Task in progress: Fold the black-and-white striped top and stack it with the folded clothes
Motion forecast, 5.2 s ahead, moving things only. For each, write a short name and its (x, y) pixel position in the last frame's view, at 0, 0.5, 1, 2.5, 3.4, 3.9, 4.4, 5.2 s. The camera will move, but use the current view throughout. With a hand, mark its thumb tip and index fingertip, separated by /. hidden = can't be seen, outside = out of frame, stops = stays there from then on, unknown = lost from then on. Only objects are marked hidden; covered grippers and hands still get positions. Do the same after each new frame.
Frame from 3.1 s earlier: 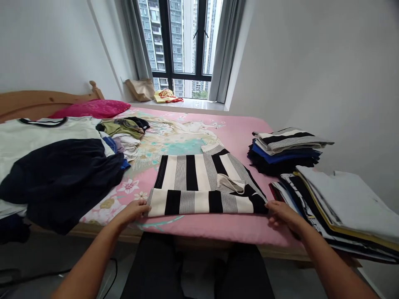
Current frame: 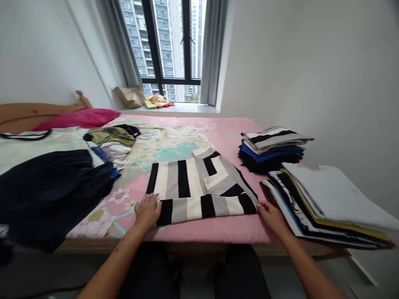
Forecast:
left hand: (158, 203)/(158, 195) (146, 208)/(143, 208) (146, 218)/(139, 224) (215, 198)/(213, 184) (145, 216)/(142, 205) (147, 213)/(144, 206) (147, 213)/(138, 219) (142, 214)/(140, 202)
right hand: (257, 205)/(256, 204) (251, 205)/(252, 208) (249, 203)/(252, 205) (217, 189)/(218, 180) (250, 204)/(254, 209) (249, 205)/(252, 209) (249, 206)/(255, 209) (253, 199)/(256, 200)

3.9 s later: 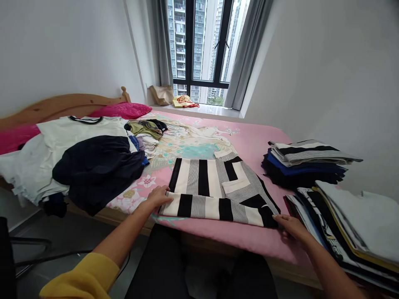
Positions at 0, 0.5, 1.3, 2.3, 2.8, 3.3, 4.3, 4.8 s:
black-and-white striped top: (218, 191) (218, 191) (217, 190) (213, 190) (212, 184) (210, 185) (212, 184) (211, 194)
left hand: (172, 199)/(169, 192) (172, 199)/(164, 202) (168, 198)/(167, 188) (189, 164)/(184, 158) (184, 160)/(183, 157) (182, 161)/(183, 158) (176, 168)/(179, 168) (173, 186)/(178, 186)
right hand: (272, 215)/(274, 220) (272, 216)/(278, 221) (278, 210)/(280, 211) (225, 188)/(229, 179) (226, 176)/(228, 175) (226, 155)/(231, 149) (254, 161)/(253, 162) (263, 204)/(258, 200)

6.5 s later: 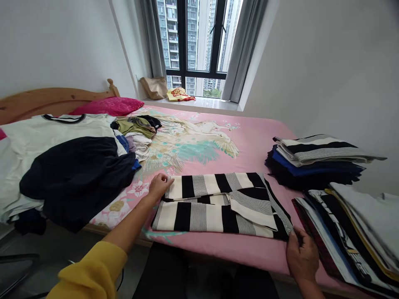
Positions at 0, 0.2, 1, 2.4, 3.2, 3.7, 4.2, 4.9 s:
black-and-white striped top: (218, 202) (219, 202) (218, 201) (213, 199) (211, 199) (213, 197) (212, 196) (215, 199)
left hand: (175, 181)/(171, 181) (200, 205)/(199, 200) (204, 187)/(201, 183) (176, 202)/(175, 201) (171, 202)/(172, 202) (172, 194)/(172, 196) (170, 194)/(170, 191) (161, 214)/(156, 207)
right hand: (293, 233)/(294, 227) (291, 233)/(292, 227) (291, 234)/(291, 229) (269, 208)/(262, 204) (256, 191)/(262, 189) (263, 186)/(262, 187) (260, 187)/(260, 189) (273, 208)/(280, 220)

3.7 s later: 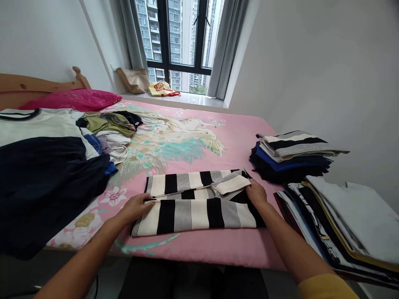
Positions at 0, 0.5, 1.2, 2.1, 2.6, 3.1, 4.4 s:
black-and-white striped top: (198, 200) (198, 199) (201, 202) (200, 202) (200, 202) (199, 202) (207, 194)
left hand: (153, 202)/(153, 204) (151, 201)/(152, 198) (139, 227)/(134, 219) (147, 207)/(142, 209) (140, 221)/(135, 222) (216, 206)/(225, 197) (222, 147)/(218, 147)
right hand: (248, 184)/(247, 186) (245, 186)/(245, 187) (257, 206)/(264, 217) (258, 209)/(262, 218) (261, 210)/(264, 216) (239, 211)/(236, 206) (234, 168)/(233, 169)

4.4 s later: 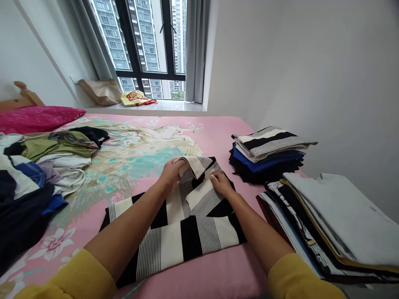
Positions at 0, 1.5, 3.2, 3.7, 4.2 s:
black-and-white striped top: (180, 218) (175, 225) (174, 229) (173, 228) (176, 225)
left hand: (188, 160)/(186, 159) (200, 198)/(204, 196) (89, 248)/(92, 251) (103, 246)/(96, 253) (106, 238)/(100, 248)
right hand: (212, 178)/(212, 178) (223, 182)/(213, 186) unknown

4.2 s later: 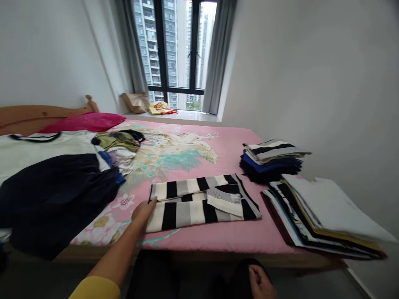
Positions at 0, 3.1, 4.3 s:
black-and-white striped top: (198, 201) (227, 191) (227, 194)
left hand: (156, 199)/(150, 207) (251, 186)/(241, 176) (226, 225)/(231, 207)
right hand: (250, 267)/(247, 268) (251, 255)/(246, 256) (250, 263)/(245, 265)

